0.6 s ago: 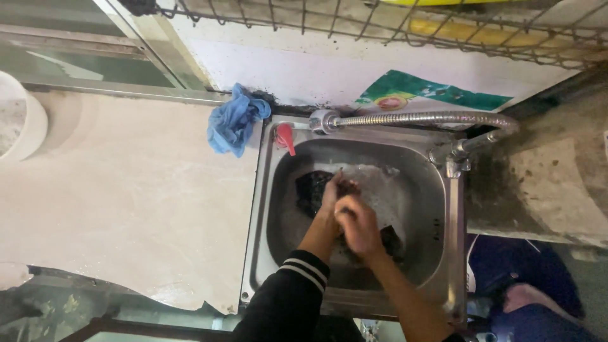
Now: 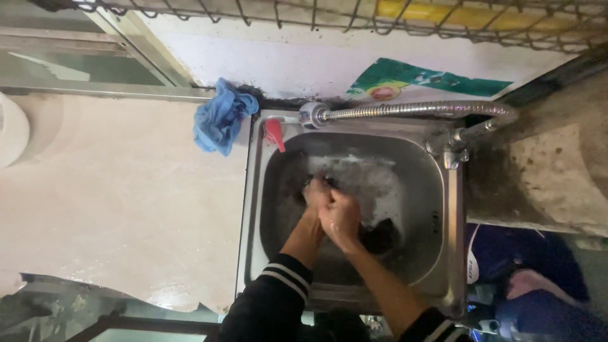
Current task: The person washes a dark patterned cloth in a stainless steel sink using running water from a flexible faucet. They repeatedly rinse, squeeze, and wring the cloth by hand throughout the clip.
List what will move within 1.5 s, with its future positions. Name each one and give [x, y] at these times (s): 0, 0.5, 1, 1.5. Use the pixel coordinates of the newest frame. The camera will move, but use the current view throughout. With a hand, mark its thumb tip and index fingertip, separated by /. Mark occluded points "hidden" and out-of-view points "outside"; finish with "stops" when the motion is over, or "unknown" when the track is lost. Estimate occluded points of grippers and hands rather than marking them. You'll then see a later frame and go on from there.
dark patterned wet cloth: [323, 186] [340, 160] [325, 186] [344, 198]
left hand: [321, 172]/[327, 178] [304, 143]/[317, 157] [307, 165]/[330, 171] [338, 183]/[341, 186]
right hand: [326, 200]/[327, 193] [368, 152]/[373, 157] [327, 198]/[331, 183] [336, 173]/[348, 178]

